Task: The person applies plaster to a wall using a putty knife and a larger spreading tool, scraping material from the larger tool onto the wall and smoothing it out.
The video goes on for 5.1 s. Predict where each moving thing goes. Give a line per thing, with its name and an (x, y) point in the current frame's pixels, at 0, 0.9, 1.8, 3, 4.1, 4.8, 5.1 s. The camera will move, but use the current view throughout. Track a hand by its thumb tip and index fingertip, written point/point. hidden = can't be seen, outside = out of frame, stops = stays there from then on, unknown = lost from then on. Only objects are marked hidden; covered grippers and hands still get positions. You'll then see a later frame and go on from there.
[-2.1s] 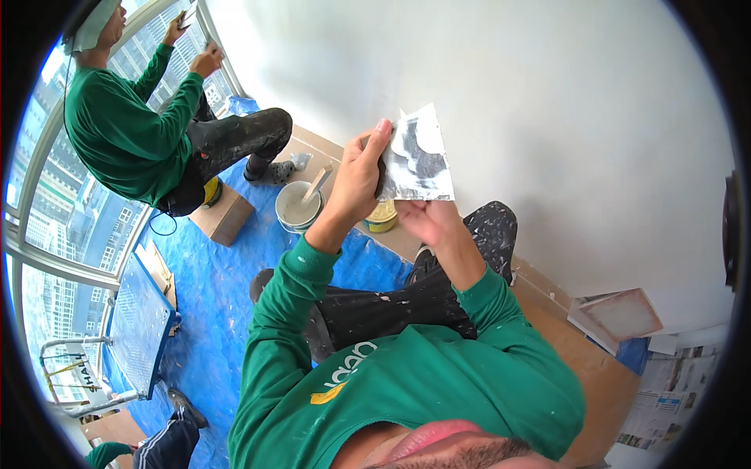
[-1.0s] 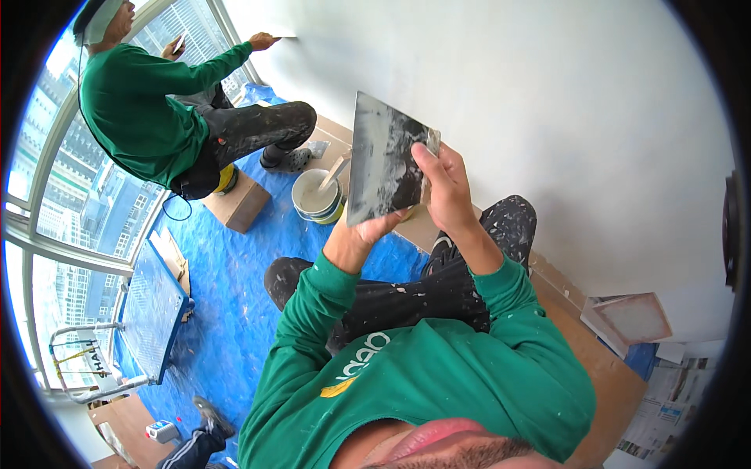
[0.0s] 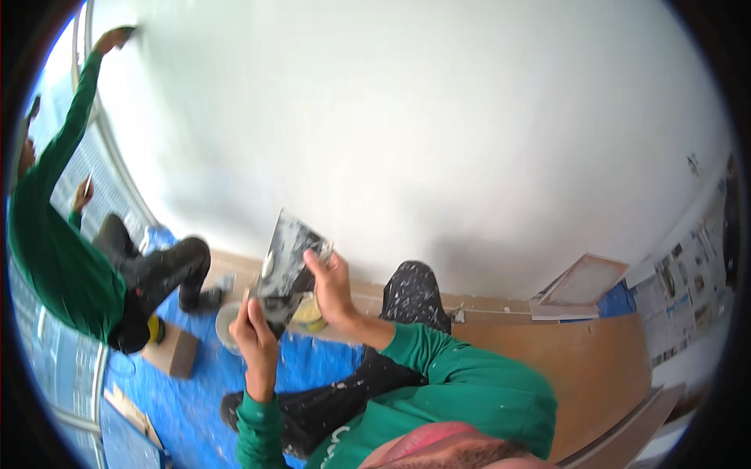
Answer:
wide steel plaster scraper: (273, 305) (226, 287) (176, 344) (215, 304) (149, 318) (171, 339) (186, 339)
steel putty knife with plaster-crusted grip: (293, 252) (266, 302) (249, 316) (235, 261) (181, 321) (194, 337) (205, 334)
left hand: (250, 300)/(260, 316) (195, 299)/(212, 284) (166, 363)/(169, 351) (190, 310)/(205, 298) (150, 339)/(156, 324) (168, 351)/(174, 342) (182, 343)/(192, 338)
right hand: (308, 251)/(301, 249) (277, 297)/(277, 295) (241, 309)/(244, 305) (240, 252)/(238, 255) (255, 302)/(254, 297) stops

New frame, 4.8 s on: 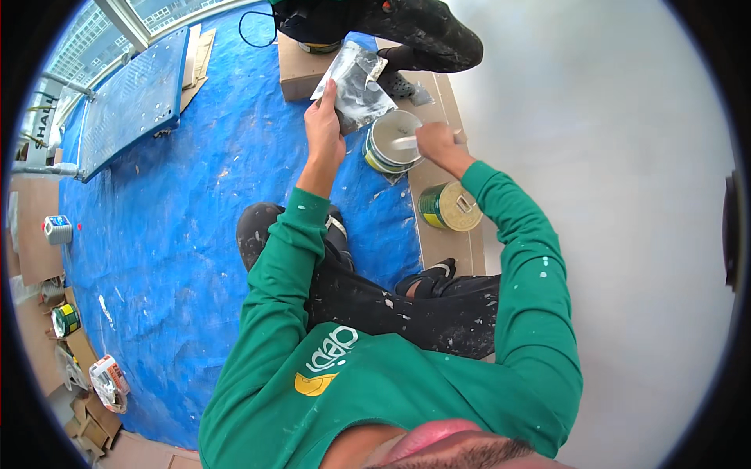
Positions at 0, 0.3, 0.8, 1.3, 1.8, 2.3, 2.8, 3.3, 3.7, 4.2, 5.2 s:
wide steel plaster scraper: (349, 77) (354, 93) (343, 110) (351, 116) (381, 105) (380, 105) (378, 105) (365, 106) (379, 107) (434, 121) (441, 131)
steel putty knife with plaster-crusted grip: (371, 107) (378, 115) (369, 129) (376, 131) (401, 131) (402, 127) (401, 127) (389, 126) (399, 128) (424, 148) (472, 193)
long wooden stirring stick: (420, 141) (420, 146) (430, 152) (466, 146) (449, 144) (461, 145) (468, 144) (466, 145) (434, 160) hidden hidden
left hand: (331, 82)/(344, 82) (347, 91)/(358, 99) (347, 110)/(348, 122) (357, 112)/(357, 130) (377, 101)/(383, 122) (371, 101)/(379, 118) (371, 101)/(379, 118) (357, 102)/(366, 122) (363, 102)/(380, 116) (417, 100)/(425, 113) (424, 102)/(433, 115)
right hand: (425, 140)/(428, 141) (426, 140)/(428, 141) (445, 154)/(452, 153) (506, 171)/(506, 175) (499, 175)/(499, 168) (500, 191)/(500, 167) (506, 202)/(511, 178) (505, 198)/(508, 175) (459, 159)/(462, 144) (460, 107)/(446, 113) (484, 195)/(484, 204)

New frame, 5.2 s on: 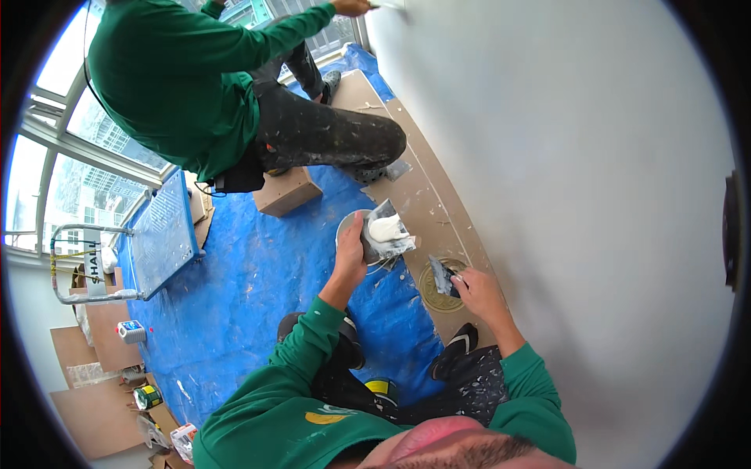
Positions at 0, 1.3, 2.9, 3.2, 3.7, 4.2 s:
steel putty knife with plaster-crusted grip: (444, 277) (654, 393) hidden hidden hidden hidden
right hand: (456, 277)/(462, 283) (665, 410)/(632, 425) unknown

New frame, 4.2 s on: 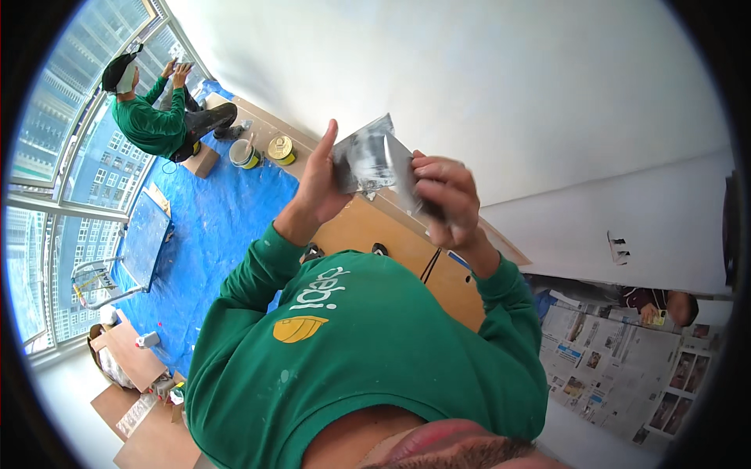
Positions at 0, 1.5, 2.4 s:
wide steel plaster scraper: (363, 158) (411, 160) (301, 308)
steel putty knife with plaster-crusted grip: (405, 176) (456, 183) (633, 170)
left hand: (332, 124)/(376, 134) (399, 208)/(406, 168) (289, 300)/(294, 300)
right hand: (425, 200)/(424, 179) (483, 160)/(458, 159) (643, 181)/(639, 169)

